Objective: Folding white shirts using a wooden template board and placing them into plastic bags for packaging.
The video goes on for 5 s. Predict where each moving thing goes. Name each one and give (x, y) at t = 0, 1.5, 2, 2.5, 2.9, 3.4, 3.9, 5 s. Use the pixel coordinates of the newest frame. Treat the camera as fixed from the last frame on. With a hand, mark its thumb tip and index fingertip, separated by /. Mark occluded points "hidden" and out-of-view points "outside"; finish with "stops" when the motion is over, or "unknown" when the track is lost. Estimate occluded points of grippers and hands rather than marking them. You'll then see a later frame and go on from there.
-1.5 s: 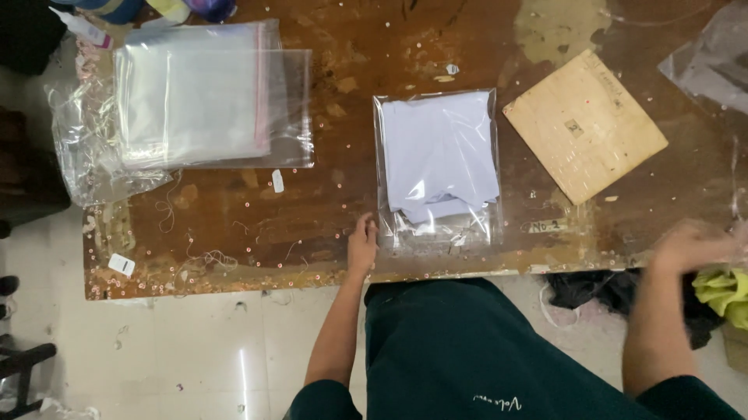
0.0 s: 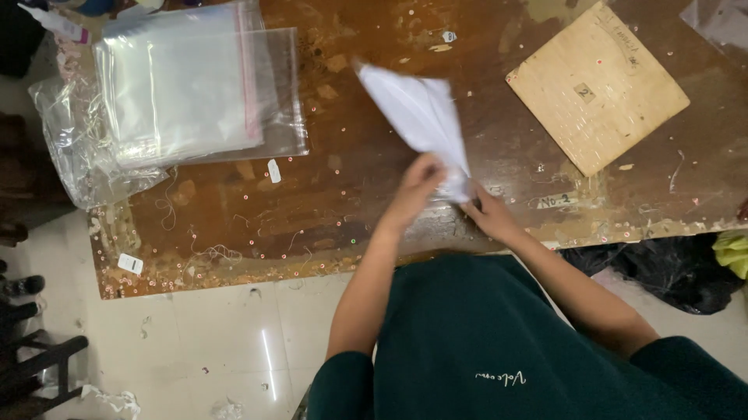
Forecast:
folded white shirt in clear plastic bag: (421, 119) outside stops
white short-sleeved shirt: hidden hidden hidden outside outside outside outside (604, 410)
left hand: (449, 176)/(448, 158) (406, 174)/(400, 158) (472, 241)/(475, 215) (487, 377)/(503, 375) outside outside outside (547, 359)/(545, 354)
right hand: (458, 208)/(465, 189) (433, 149)/(424, 121) (468, 239)/(469, 214) (471, 389)/(479, 386) outside outside outside outside

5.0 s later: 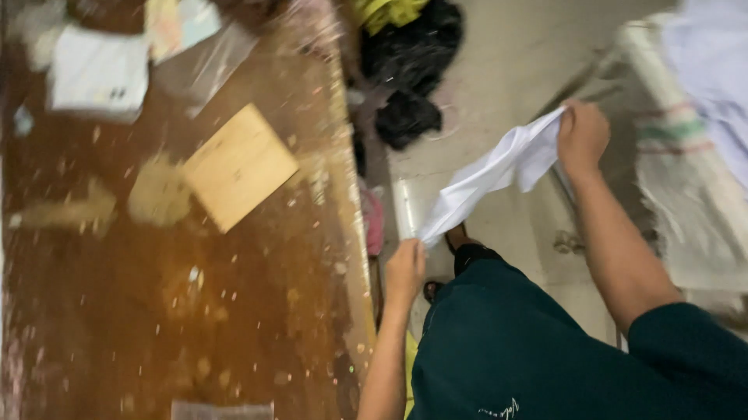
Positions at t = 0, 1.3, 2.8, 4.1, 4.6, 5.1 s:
white short-sleeved shirt: (497, 169) (280, 297) (270, 290) (270, 290) (281, 279) (291, 273)
wooden template board: (240, 167) (240, 167) (208, 131) (287, 350) (278, 358) (278, 358)
left hand: (420, 247)/(419, 246) (300, 384)/(285, 397) (313, 352)/(298, 361) outside (379, 368)/(363, 374) (381, 339)/(379, 349)
right hand: (567, 113)/(564, 113) (288, 263)/(273, 253) (195, 143)/(196, 130) (336, 252)/(323, 236) (363, 215)/(371, 200) (355, 220)/(367, 225)

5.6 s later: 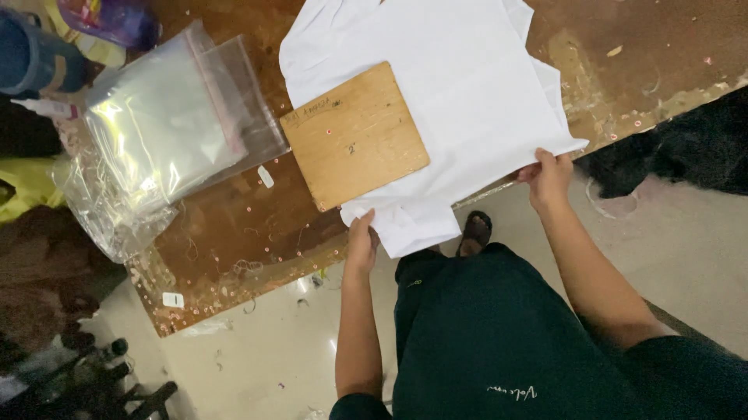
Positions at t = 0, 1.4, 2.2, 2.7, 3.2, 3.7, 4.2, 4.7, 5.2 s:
white short-sleeved shirt: (438, 111) (422, 72) (435, 66) (423, 76) (412, 78) (415, 78) (415, 78) (411, 66) (412, 75)
small red-handled thread snips: hidden hidden (560, 61) (459, 96) (449, 104) (584, 55) (607, 43) stops
left hand: (376, 203)/(374, 204) (437, 100)/(428, 97) (436, 92)/(434, 97) (427, 96)/(426, 103) (406, 99)/(410, 102) (286, 215)/(276, 208) (395, 159)/(392, 142) (347, 147)/(341, 139) (293, 39)/(271, 48)
right hand: (536, 149)/(539, 148) (724, 48)/outside (572, 63)/(570, 48) (458, 91)/(462, 88) (443, 101)/(448, 96) (573, 50)/(583, 50) (472, 121)/(467, 98) (496, 65)/(500, 54) outside

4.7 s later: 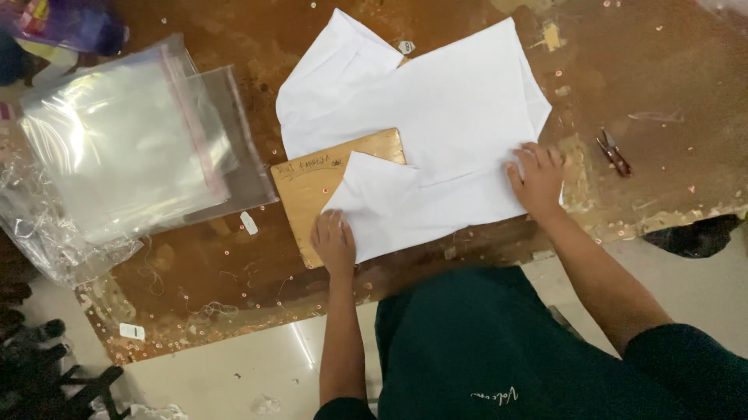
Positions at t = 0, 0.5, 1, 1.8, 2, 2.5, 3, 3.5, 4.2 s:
white short-sleeved shirt: (421, 138) (421, 147) (419, 177) (424, 188) (424, 183) (423, 177) (419, 178) (421, 185) (421, 185)
left hand: (345, 220)/(340, 211) (297, 93)/(269, 93) (308, 201)/(304, 198) (319, 198)/(312, 190) (329, 193)/(310, 175) (335, 157)/(318, 151) (348, 239)/(353, 242) (371, 234)/(360, 221) (377, 221)/(367, 196)
right hand: (508, 163)/(513, 153) (469, 47)/(467, 20) (511, 131)/(511, 128) (491, 147)/(495, 125) (483, 139)/(497, 110) (405, 136)/(412, 116) (426, 199)/(413, 195) (399, 214)/(394, 197) (481, 205)/(490, 176)

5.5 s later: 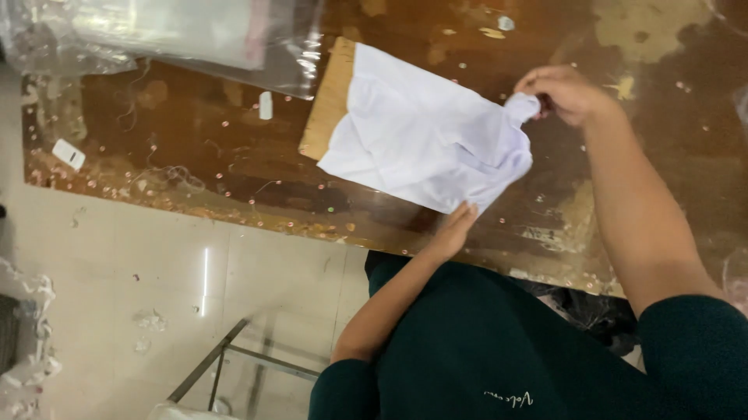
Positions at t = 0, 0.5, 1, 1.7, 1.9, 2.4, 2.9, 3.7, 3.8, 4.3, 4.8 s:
white short-sleeved shirt: (427, 134) (376, 119) (373, 108) (420, 118) (423, 137) (425, 138) (425, 136) (429, 134) stops
wooden template board: (327, 99) (327, 99) (315, 86) (456, 182) (458, 205) (458, 210) (453, 211) (460, 206) (462, 204) (504, 230) (598, 167)
small red-handled thread snips: (622, 212) (622, 212) (622, 212) (622, 212) (622, 212) (622, 212) (622, 212) (622, 212) (622, 212) (622, 212) (588, 213)
left hand: (474, 205)/(471, 199) (327, 158)/(335, 153) (317, 154)/(312, 162) (373, 203)/(376, 200) (390, 224)/(397, 212) (394, 204)/(382, 197) (368, 190)/(371, 184) (306, 179)/(292, 174) (353, 182)/(343, 169) (390, 185)/(376, 184) (396, 194)/(381, 186)
right hand: (523, 93)/(516, 94) (375, 60)/(377, 63) (377, 51)/(386, 45) (483, 97)/(481, 88) (504, 143)/(492, 134) (488, 145)/(497, 138) (500, 142)/(505, 139) (467, 206)/(466, 212) (467, 205)/(463, 211) (538, 264)/(533, 265) (633, 219)/(634, 215)

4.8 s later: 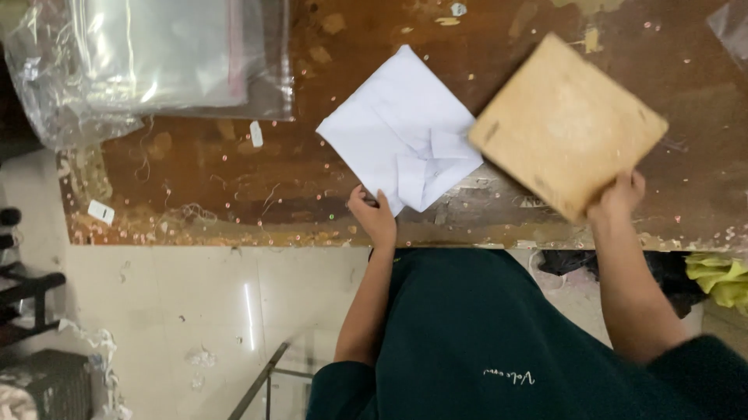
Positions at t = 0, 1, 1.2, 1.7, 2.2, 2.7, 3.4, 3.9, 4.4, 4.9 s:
white short-sleeved shirt: (401, 131) (404, 132) (403, 134) (403, 132) (402, 132) (402, 132) (404, 134) (396, 133) (392, 146) (391, 145)
wooden template board: (568, 126) (525, 61) stops
small red-handled thread snips: (573, 173) (503, 189) (480, 185) (452, 192) (445, 197) (440, 201) (525, 169) (541, 164) stops
left hand: (378, 192)/(364, 188) (436, 203)/(433, 201) (432, 199)/(432, 202) (431, 192)/(422, 196) (425, 187)/(420, 193) (426, 187)/(421, 193) (317, 195)/(326, 198) (383, 180)/(360, 187) (367, 173)/(347, 155) (365, 160)/(374, 145)
right hand: (620, 169)/(621, 165) (502, 192)/(505, 187) (478, 186)/(481, 184) (454, 198)/(456, 194) (441, 201)/(448, 198) (438, 204)/(447, 200) (514, 170)/(530, 162) (435, 116)/(452, 100) (414, 153)/(433, 125) (390, 144)/(393, 142)

